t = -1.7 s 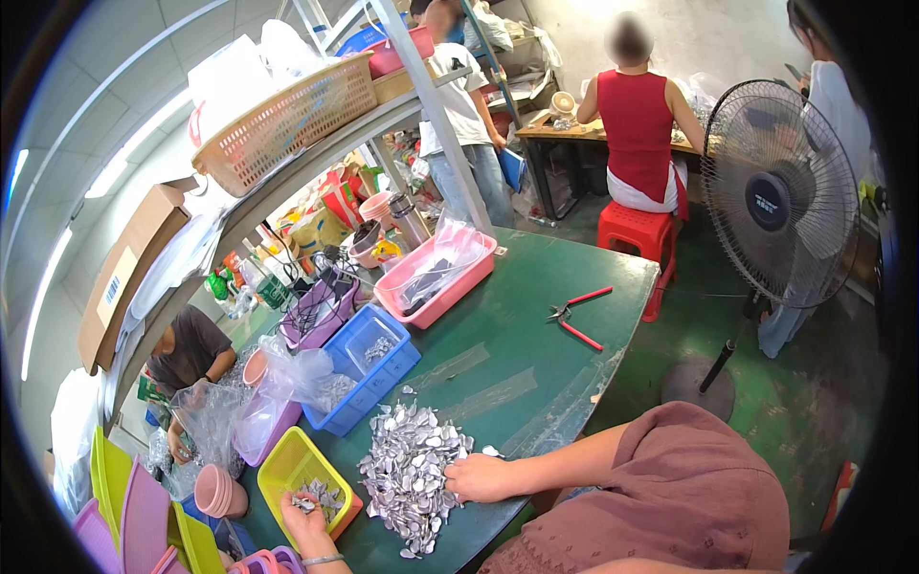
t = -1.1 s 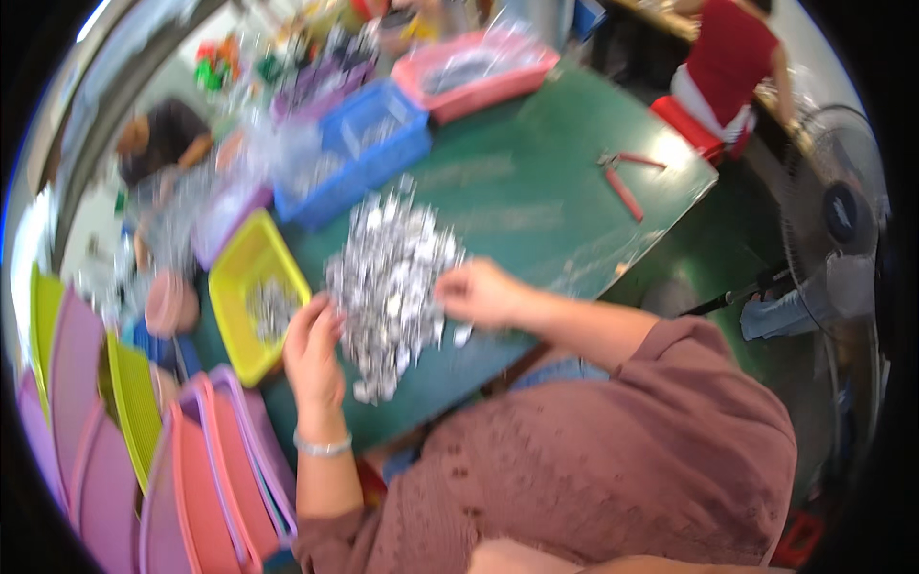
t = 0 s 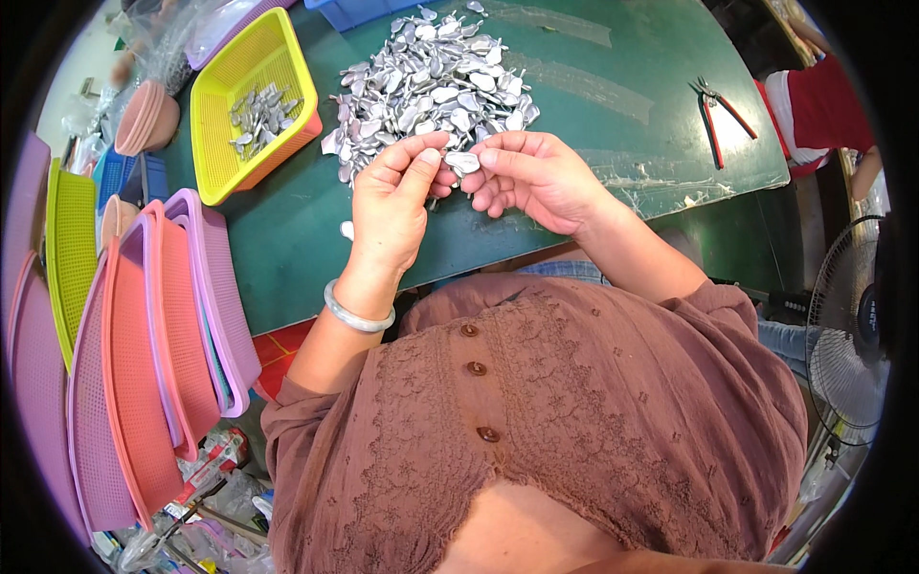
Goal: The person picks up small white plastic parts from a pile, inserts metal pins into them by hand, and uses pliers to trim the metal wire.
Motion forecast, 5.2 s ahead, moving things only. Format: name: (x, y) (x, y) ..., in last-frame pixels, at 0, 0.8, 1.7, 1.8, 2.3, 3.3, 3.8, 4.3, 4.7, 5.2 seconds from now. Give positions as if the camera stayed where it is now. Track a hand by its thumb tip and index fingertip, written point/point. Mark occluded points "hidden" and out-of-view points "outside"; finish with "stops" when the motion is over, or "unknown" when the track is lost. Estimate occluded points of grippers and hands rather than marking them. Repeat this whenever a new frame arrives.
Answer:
handful of silvery leaf-shaped parts: hidden (425, 191) (446, 191) (444, 192) (422, 216) (424, 209) (431, 223) (446, 220) (440, 199) (451, 203)
silvery leaf-shaped part: (462, 162) (425, 192) hidden hidden hidden hidden hidden hidden hidden hidden
silvery leaf-shaped part: hidden (500, 193) (479, 180) (476, 183) hidden hidden hidden hidden hidden hidden
silvery leaf-shaped part: hidden (473, 172) (472, 175) (472, 175) (471, 177) (428, 209) hidden hidden hidden hidden
silvery leaf-shaped part: hidden hidden hidden hidden hidden (494, 146) (484, 162) (474, 177) (476, 174) (463, 187)
left hand: (431, 153)/(443, 139) (410, 166)/(424, 149) (475, 194)/(469, 165) (472, 200)/(469, 170) (410, 189)/(418, 190) (408, 177)/(418, 181) (437, 178)/(450, 179) (457, 176)/(464, 177) (471, 190)/(463, 154) (464, 188)/(468, 170)
right hand: (487, 152)/(473, 157) (521, 198)/(514, 185) (510, 175)/(500, 172) (510, 184)/(499, 176) (490, 173)/(482, 162) (511, 146)/(509, 135) (510, 156)/(503, 145) (507, 173)/(495, 150) (509, 170)/(499, 158) (524, 141)/(522, 127)

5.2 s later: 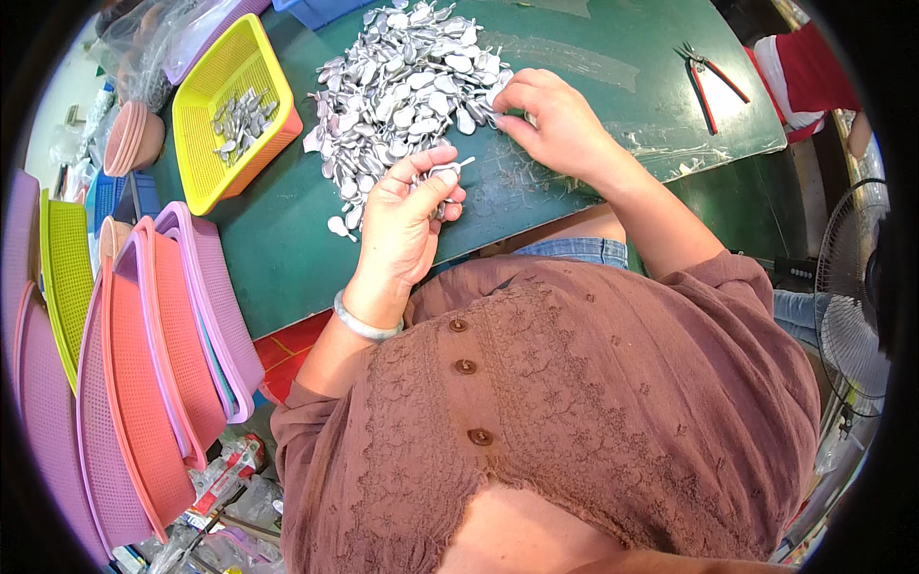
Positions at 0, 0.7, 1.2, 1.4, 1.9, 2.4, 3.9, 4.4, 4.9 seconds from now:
handful of silvery leaf-shaped parts: (435, 188) (429, 197) (432, 195) (437, 198) (453, 211) (446, 206) (429, 160) (414, 174) (432, 172)
silvery leaf-shaped part: hidden (482, 114) (485, 136) (481, 141) (472, 161) (464, 165) hidden hidden hidden
left hand: (446, 172)/(449, 153) (409, 161)/(438, 158) (429, 165)/(439, 153) (429, 163)/(441, 147) (452, 185)/(477, 159) (440, 160)/(472, 154) (414, 136)/(435, 126) (402, 145)/(421, 137) (432, 132)/(446, 126)
right hand: (505, 119)/(502, 104) (490, 114)/(492, 114) (492, 131)/(480, 129) (485, 135)/(470, 137) (471, 130)/(464, 137) (478, 128)/(464, 132) (500, 115)/(487, 97) (472, 132)/(480, 119) (477, 141)/(471, 148)

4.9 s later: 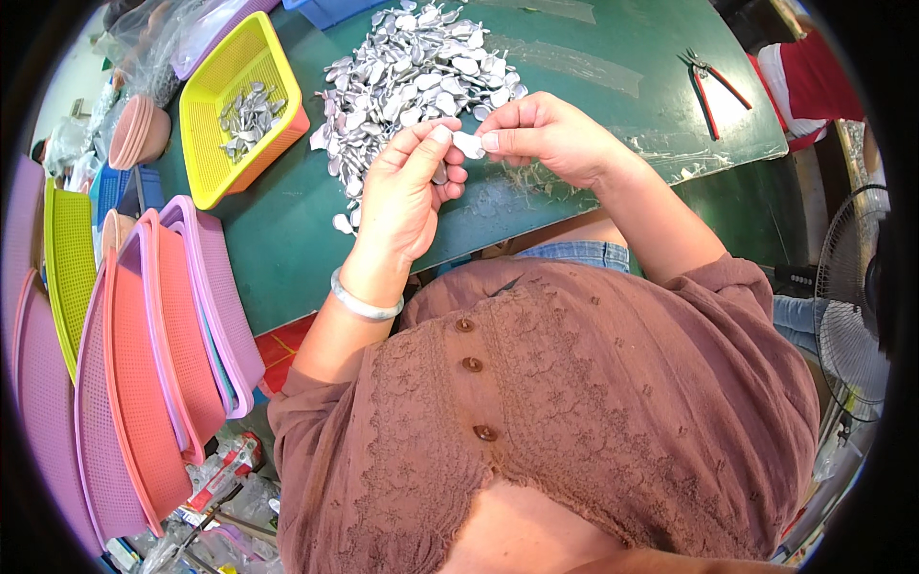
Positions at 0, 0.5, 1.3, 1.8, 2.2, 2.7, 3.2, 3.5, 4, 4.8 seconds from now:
handful of silvery leaf-shaped parts: (438, 172) (441, 175) (448, 171) (440, 191) (443, 192) (437, 173) (450, 179) (450, 179) (443, 183) (440, 173)
silvery leaf-shaped part: (468, 145) (468, 150) (454, 164) hidden hidden hidden hidden hidden hidden hidden
silvery leaf-shaped part: hidden hidden (486, 114) (479, 129) (470, 150) (475, 152) (457, 162) (465, 170) hidden hidden
silvery leaf-shaped part: hidden hidden hidden hidden hidden hidden hidden (514, 86) (485, 132) (443, 170)
left hand: (439, 132)/(453, 127) (439, 134)/(455, 134) (434, 142)/(453, 138) (446, 148)/(457, 145) (452, 150)/(465, 146) (470, 165)/(463, 132) (448, 166)/(463, 147) (446, 159)/(458, 146) (451, 136)/(456, 139) (429, 140)/(443, 144)
right hand: (483, 143)/(477, 149) (488, 144)/(477, 153) (508, 126)/(509, 113) (502, 133)/(507, 129) (510, 119)/(502, 120) (511, 138)/(501, 137) (506, 102)/(505, 87) (523, 81)/(519, 85) (509, 124)/(490, 126) (516, 116)/(512, 93)

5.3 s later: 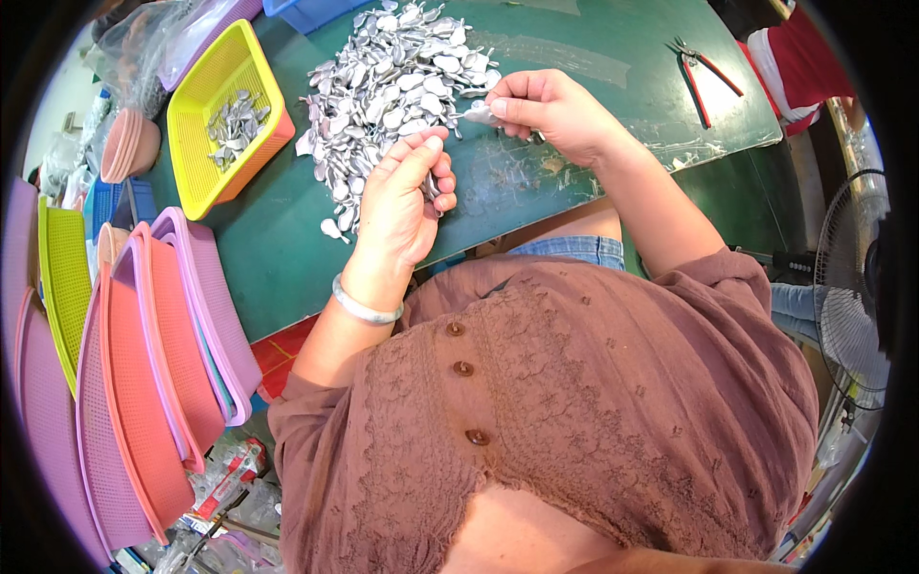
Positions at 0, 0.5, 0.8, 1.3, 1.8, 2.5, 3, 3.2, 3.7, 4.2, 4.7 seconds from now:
handful of silvery leaf-shaped parts: (429, 187) (431, 183) (428, 177) (428, 186) (436, 197) (436, 193) (434, 180) (431, 182) (452, 195) (454, 196) (434, 191)
silvery leaf-shaped part: (478, 112) (463, 139) (454, 149) hidden hidden hidden hidden hidden hidden hidden hidden
silvery leaf-shaped part: hidden hidden (483, 111) (476, 117) (480, 124) (467, 151) (439, 161) hidden hidden hidden hidden
silvery leaf-shaped part: hidden hidden hidden hidden hidden hidden (516, 118) (512, 115) (482, 146) (480, 159) (447, 166)
left hand: (432, 141)/(443, 137) (432, 136)/(443, 128) (416, 140)/(430, 130) (424, 141)/(439, 143) (445, 146)/(456, 153) (448, 155)/(453, 145) (420, 148)/(431, 146) (421, 147)/(429, 144) (451, 144)/(470, 161) (461, 157)/(469, 159) (422, 160)/(437, 154)
right hand: (491, 111)/(485, 114) (483, 139)/(475, 133) (501, 116)/(491, 100) (492, 119)/(493, 109) (494, 129)/(494, 117) (497, 147)/(482, 128) (532, 130)/(534, 115) (529, 124)/(529, 113) (504, 140)/(495, 146) (512, 154)/(484, 131) (560, 117)/(554, 99)

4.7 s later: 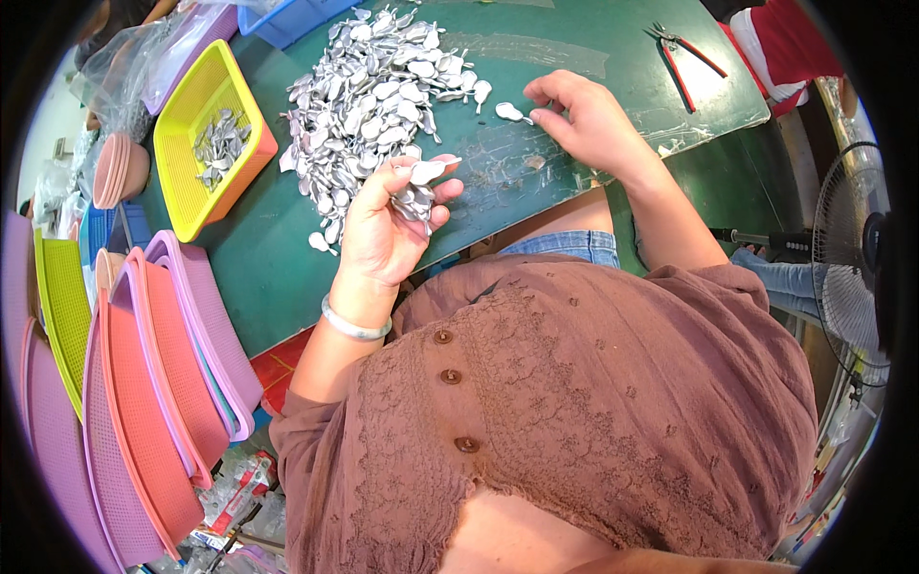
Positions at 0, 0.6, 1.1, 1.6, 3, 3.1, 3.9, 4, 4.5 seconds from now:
red-handled pliers: (679, 55) (679, 55) (679, 55) (679, 55) (549, 8) (548, 8) (594, 6) (629, 27) (551, 119)
handful of silvery leaf-shaped parts: (415, 198) (356, 201) (201, 158) hidden hidden hidden hidden hidden hidden
silvery leaf-shaped part: (508, 110) (509, 108) (529, 100) (546, 87) stops
left hand: (401, 168)/(415, 161) (342, 172)/(348, 153) (195, 138)/(187, 132) (212, 142)/(199, 132) (291, 268)/(282, 255) (291, 268)/(282, 255) (294, 267)/(286, 255) stops
right hand: (539, 113)/(532, 95) (533, 111)/(535, 108) (552, 95)/(552, 91) (631, 74)/(642, 25) (558, 16)/(552, 5) (556, 15)/(550, 5) (604, 14)/(600, 6) (641, 40)/(641, 29) (569, 135)/(566, 119)

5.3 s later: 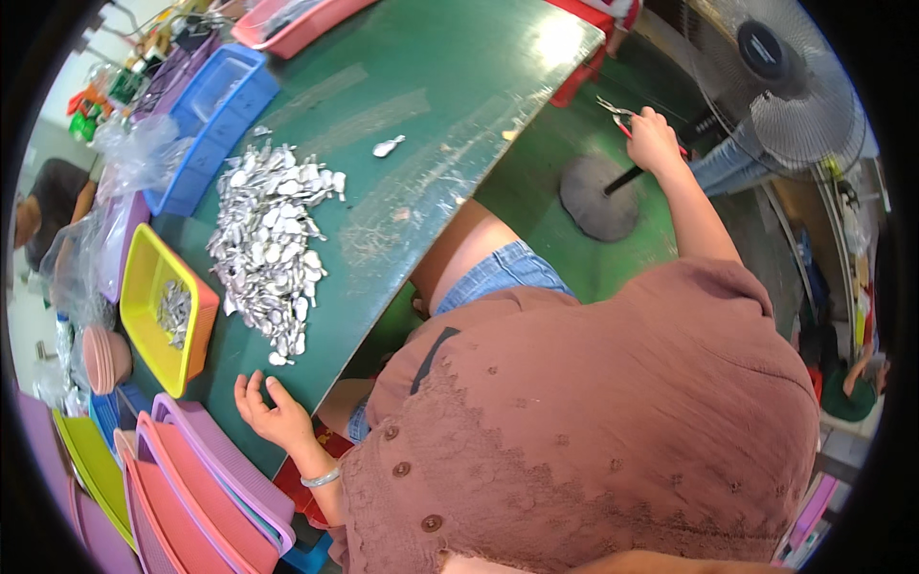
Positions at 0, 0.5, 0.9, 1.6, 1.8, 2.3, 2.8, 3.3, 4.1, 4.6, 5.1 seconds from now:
red-handled pliers: (636, 126) (630, 96) (485, 137) (397, 182) (395, 183) (392, 184) (395, 186) (392, 182) (600, 151) hidden hidden
right hand: (639, 139)/(637, 133) (630, 112)/(632, 105) (504, 155)/(506, 137) (427, 185)/(416, 170) (423, 181)/(415, 172) (421, 183)/(414, 173) (418, 195)/(416, 176) (421, 185)/(415, 173) (605, 169)/(605, 165) (485, 143)/(478, 136) (514, 138)/(505, 132)

